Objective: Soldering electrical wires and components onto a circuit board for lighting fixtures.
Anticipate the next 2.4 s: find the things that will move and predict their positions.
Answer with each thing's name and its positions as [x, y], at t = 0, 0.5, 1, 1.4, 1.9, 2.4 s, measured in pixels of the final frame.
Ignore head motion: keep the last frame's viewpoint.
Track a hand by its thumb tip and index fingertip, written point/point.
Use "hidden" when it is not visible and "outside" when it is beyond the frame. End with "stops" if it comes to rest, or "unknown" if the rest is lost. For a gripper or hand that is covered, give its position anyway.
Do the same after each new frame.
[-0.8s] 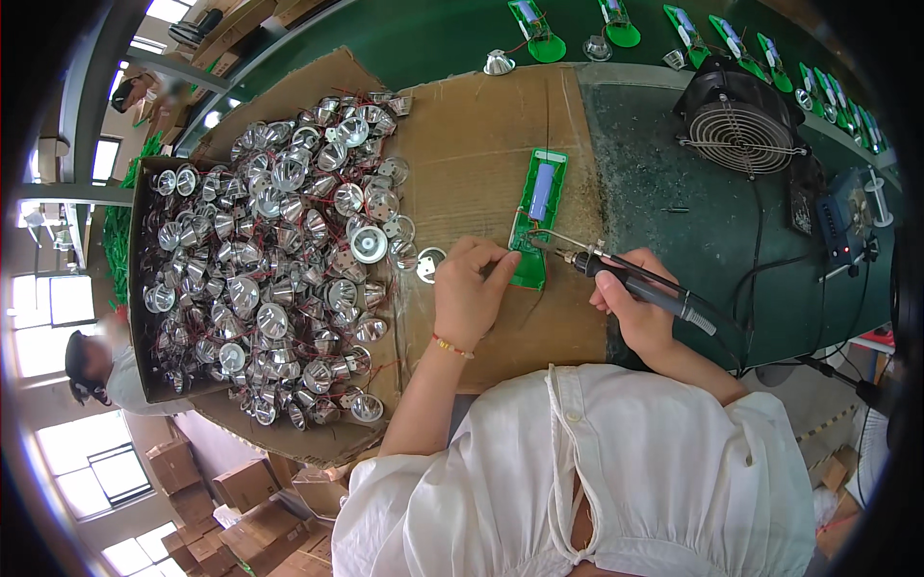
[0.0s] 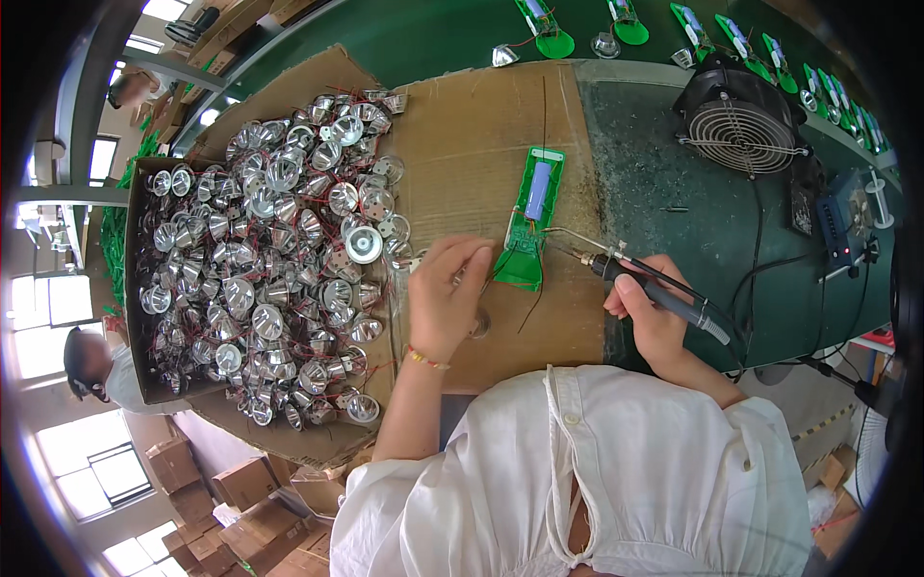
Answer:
green lamp housing with circuit board and battery: [531, 216] [532, 217] [533, 217] [530, 216] [493, 109] [504, 14]
soldering iron with solder feeder: [650, 288] [641, 298] [640, 298] [648, 294] [679, 273] [720, 273]
left hand: [486, 253]/[487, 238] [508, 262]/[502, 260] [509, 257]/[504, 255] [508, 258]/[500, 257] [477, 140]/[467, 149] [482, 296]/[473, 263]
right hand: [621, 276]/[624, 270] [607, 287]/[615, 280] [602, 285]/[611, 279] [618, 282]/[622, 272] [653, 258]/[656, 255] [701, 254]/[702, 251]

